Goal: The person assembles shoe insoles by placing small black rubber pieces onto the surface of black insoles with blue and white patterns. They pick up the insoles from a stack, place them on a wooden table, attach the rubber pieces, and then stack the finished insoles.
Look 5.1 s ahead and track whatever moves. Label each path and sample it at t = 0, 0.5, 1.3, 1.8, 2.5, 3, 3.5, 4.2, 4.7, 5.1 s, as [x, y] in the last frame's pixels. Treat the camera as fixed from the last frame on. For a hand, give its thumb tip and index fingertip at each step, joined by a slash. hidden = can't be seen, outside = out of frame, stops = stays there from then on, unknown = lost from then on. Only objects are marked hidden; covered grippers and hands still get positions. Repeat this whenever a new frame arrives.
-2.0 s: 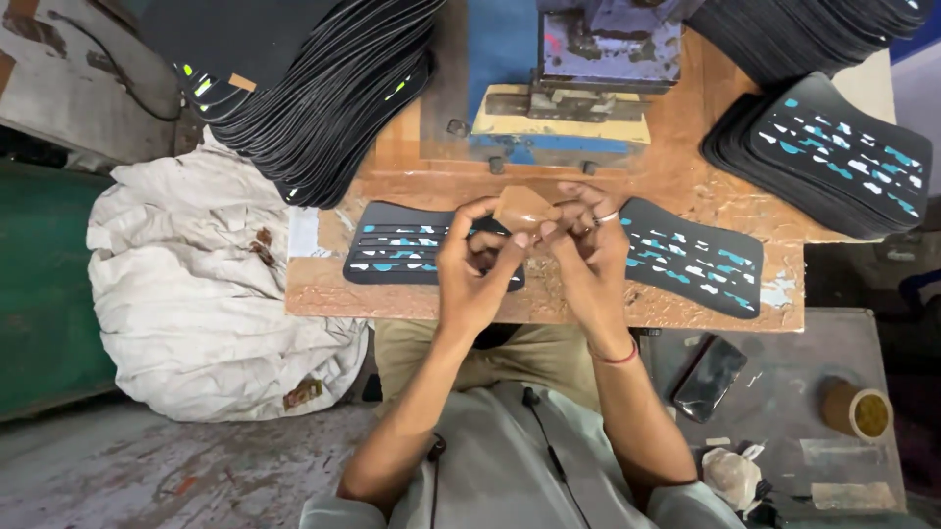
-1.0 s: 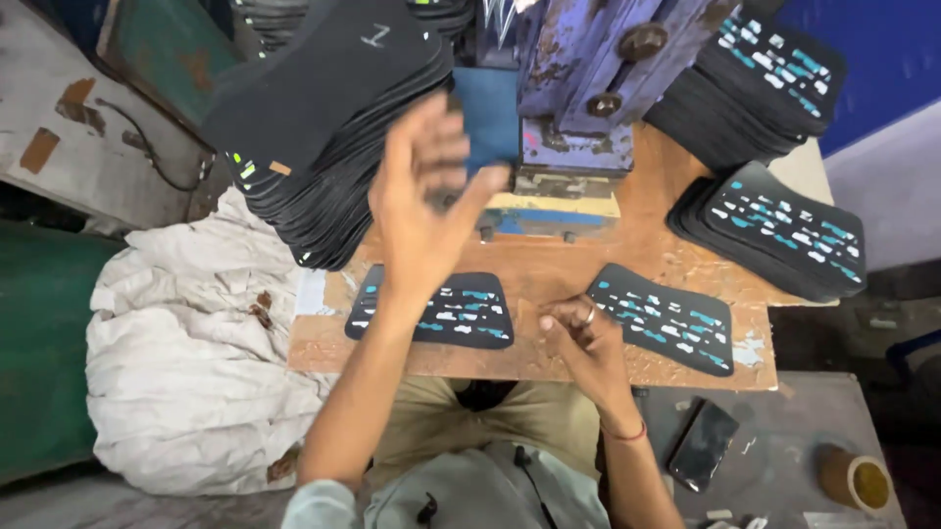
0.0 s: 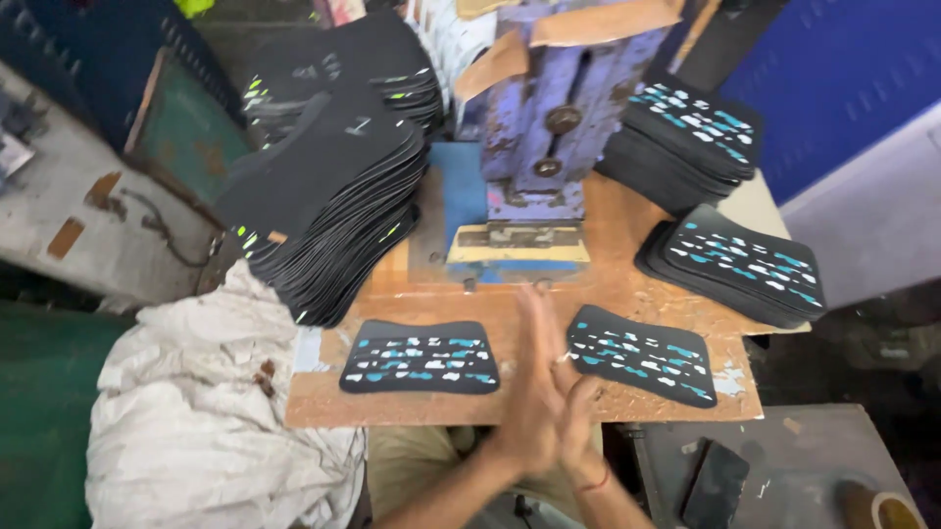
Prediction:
strip of brown tape: [493, 66] [493, 66] [493, 66] [493, 66] [493, 66] [483, 280] [457, 312] [454, 287] stops
left hand: [572, 379]/[522, 295] [557, 370]/[575, 338] [493, 376]/[507, 372] [264, 379]/[258, 379] [465, 154]/[384, 65] [467, 271]/[459, 262] [453, 305]/[451, 298] [455, 277]/[434, 252] [457, 306]/[453, 272] [468, 314]/[449, 274]
right hand: [593, 376]/[548, 296] [588, 412]/[599, 308] [606, 396]/[589, 393] [576, 382]/[562, 381] [561, 367]/[560, 373] [538, 376]/[550, 335] [473, 298]/[487, 283] [474, 269]/[489, 261] [472, 272]/[498, 278] [485, 276]/[502, 282]

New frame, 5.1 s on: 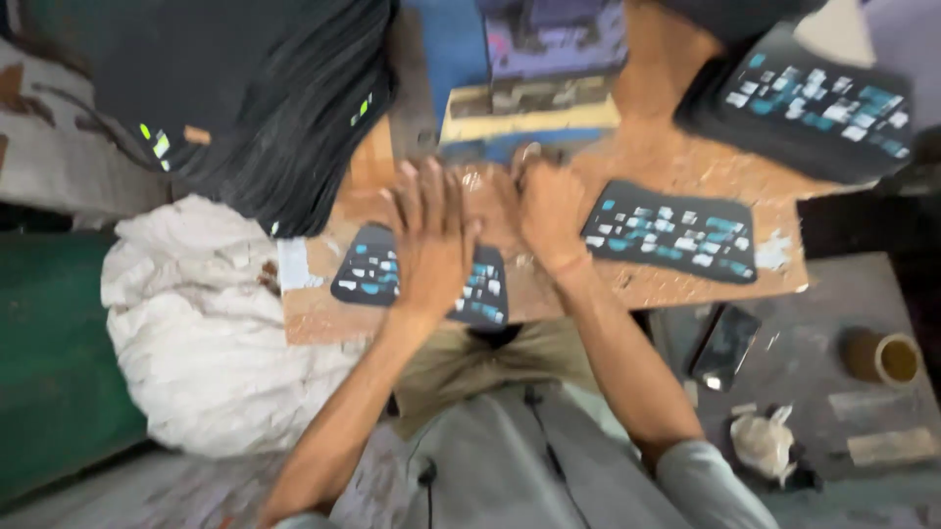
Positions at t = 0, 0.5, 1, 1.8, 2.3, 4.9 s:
black insole with blue and white pattern: [419, 276] [419, 288] [401, 277] [386, 270] stops
long strip of brown tape: hidden hidden outside [555, 214] [551, 181] hidden
left hand: [481, 224]/[454, 176] [492, 242]/[482, 193] [464, 239]/[449, 197] [541, 199]/[532, 193] [537, 167]/[524, 148] unknown
right hand: [498, 175]/[519, 182] [588, 162]/[610, 144] outside [570, 201]/[583, 179] [563, 167]/[587, 159] [828, 344]/[852, 343]

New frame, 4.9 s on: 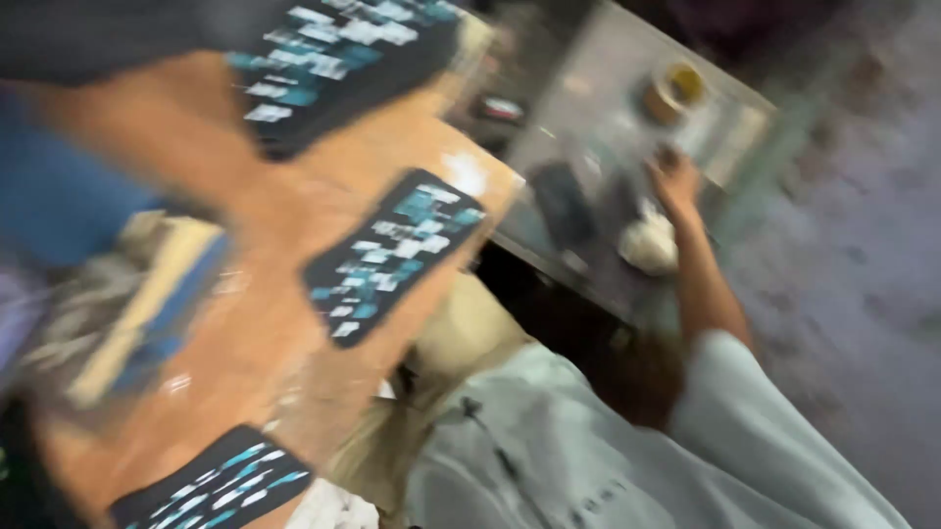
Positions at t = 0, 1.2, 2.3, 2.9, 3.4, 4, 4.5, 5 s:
black insole with blue and white pattern: [213, 488] [213, 488] [201, 516] outside stops
right hand: [650, 168]/[666, 151] [426, 246]/[436, 243] [359, 337]/[366, 329] [346, 357]/[351, 347] [329, 377]/[331, 367] [329, 378]/[333, 365] [336, 366]/[340, 352] [334, 372]/[342, 362]

